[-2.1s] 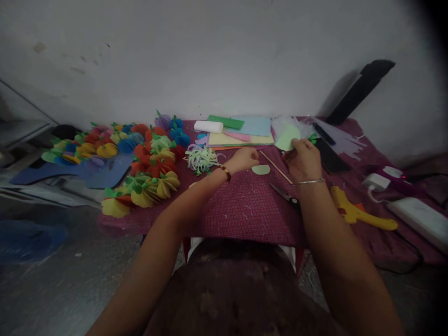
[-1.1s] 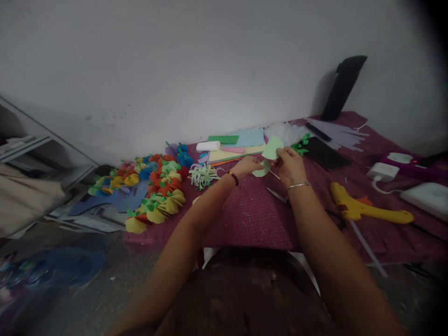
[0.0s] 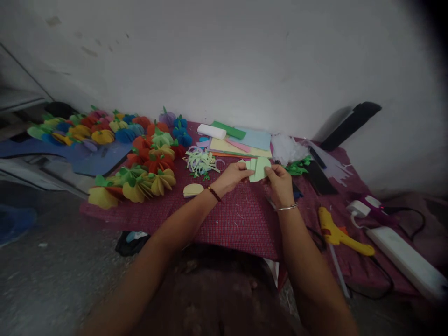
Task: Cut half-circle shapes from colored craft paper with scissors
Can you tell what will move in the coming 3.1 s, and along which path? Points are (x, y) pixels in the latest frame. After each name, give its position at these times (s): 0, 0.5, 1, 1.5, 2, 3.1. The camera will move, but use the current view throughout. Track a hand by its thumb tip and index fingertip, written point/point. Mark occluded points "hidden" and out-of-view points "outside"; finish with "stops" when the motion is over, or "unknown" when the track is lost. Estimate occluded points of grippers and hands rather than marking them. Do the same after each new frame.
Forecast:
light green paper stack: (262, 168) (252, 170) (248, 188) (308, 159) (307, 158) (274, 163)
light green paper half-circle: (251, 167) (247, 165) (245, 182) (255, 167) (268, 167) (268, 167)
left hand: (255, 172)/(253, 174) (256, 171)/(255, 169) (241, 183)/(240, 185) (249, 172)/(250, 172) unknown
right hand: (266, 167)/(269, 170) (254, 175)/(257, 179) (252, 188)/(255, 191) (309, 162)/(310, 165) (311, 157)/(312, 164) (276, 164)/(280, 168)

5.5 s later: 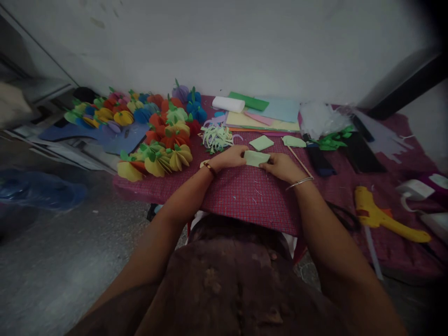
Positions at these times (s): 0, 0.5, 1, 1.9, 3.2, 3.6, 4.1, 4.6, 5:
light green paper stack: (256, 159) (255, 157) (255, 156) (256, 156) (266, 148) (264, 139) (256, 147) (255, 146) (258, 152)
left hand: (243, 161)/(246, 161) (244, 158)/(244, 160) (248, 159)/(243, 161) (248, 159)/(243, 160) (261, 149)/(255, 153) (264, 152)/(260, 151) (262, 150)/(256, 149) (258, 149)/(255, 146) (263, 158)/(259, 157)

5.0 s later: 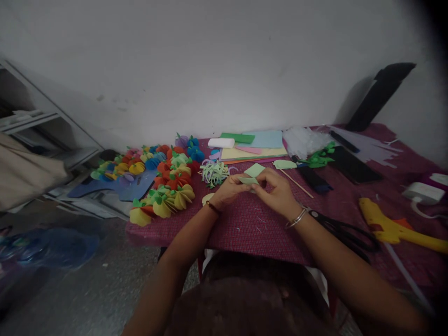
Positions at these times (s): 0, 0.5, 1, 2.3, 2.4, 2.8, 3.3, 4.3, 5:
light green paper stack: (249, 182) (249, 182) (251, 174) (230, 162) (229, 163) (226, 162) (238, 166) (246, 172) (245, 173)
black-handled scissors: (317, 217) (317, 217) (317, 217) (311, 218) (311, 217) (308, 197) (241, 200) (237, 198) (242, 198)
right hand: (253, 184)/(259, 188) (256, 184)/(259, 187) (256, 180)/(263, 185) (345, 239)/(330, 225) (349, 243)/(329, 227) (327, 228)/(323, 207) (281, 224)/(260, 197) (277, 215)/(256, 204) (272, 219)/(256, 202)

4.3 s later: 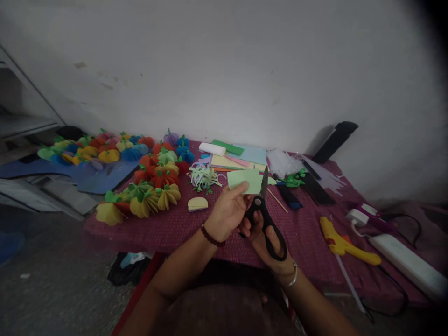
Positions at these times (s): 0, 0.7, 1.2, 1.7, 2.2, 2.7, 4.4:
left hand: (252, 181)/(247, 184) (247, 182)/(252, 188) (244, 181)/(234, 172) (245, 182)/(235, 174) stops
right hand: (269, 224)/(249, 212) (264, 227)/(249, 210) (258, 227)/(248, 208) (255, 225)/(246, 205) (253, 224)/(247, 204) unknown

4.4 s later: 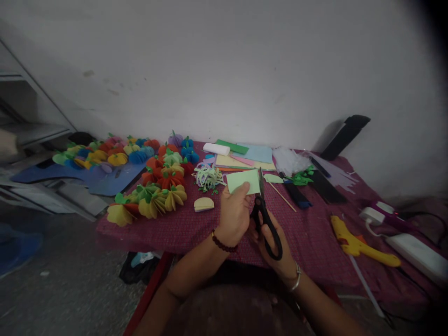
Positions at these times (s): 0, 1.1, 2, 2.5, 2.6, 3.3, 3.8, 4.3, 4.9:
light green paper stack: (244, 182) (241, 181) (244, 182) (251, 187) (252, 189) (263, 201) (267, 202) (286, 190) (293, 192)
black-handled scissors: (260, 203) (262, 205) (270, 210) (277, 218) (279, 220) (281, 220) (283, 218) (298, 212) (306, 212)
left hand: (253, 181)/(242, 174) (251, 181)/(245, 173) (254, 185)/(248, 179) (258, 192)/(256, 186) (259, 195)/(257, 190) (275, 208)/(268, 202) (276, 208)/(271, 203) (297, 199)/(288, 192) (306, 200)/(298, 193)
right hand: (261, 224)/(252, 209) (265, 225)/(257, 210) (276, 232)/(267, 213) unknown

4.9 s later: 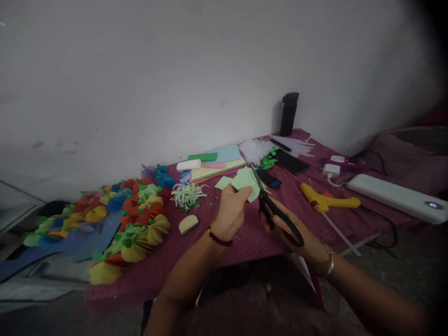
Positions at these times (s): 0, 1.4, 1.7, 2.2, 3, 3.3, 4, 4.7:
light green paper stack: (246, 184) (242, 188) (241, 189) (239, 192) (235, 198) (233, 202) (242, 213) (243, 210)
black-handled scissors: (263, 196) (260, 197) (260, 198) (260, 200) (263, 206) (263, 210) stops
left hand: (256, 186)/(251, 183) (252, 191)/(245, 184) (249, 192)/(244, 185) (246, 196)/(242, 187) (240, 203)/(239, 196) (236, 210)/(238, 206) (244, 221)/(247, 218) (247, 217)/(250, 212)
right hand: (272, 215)/(258, 203) (272, 218)/(263, 212) (273, 218)/(261, 209) (272, 221)/(261, 209) (275, 226)/(264, 210) (276, 229)/(262, 213) (278, 228)/(264, 226) (275, 227)/(257, 216)

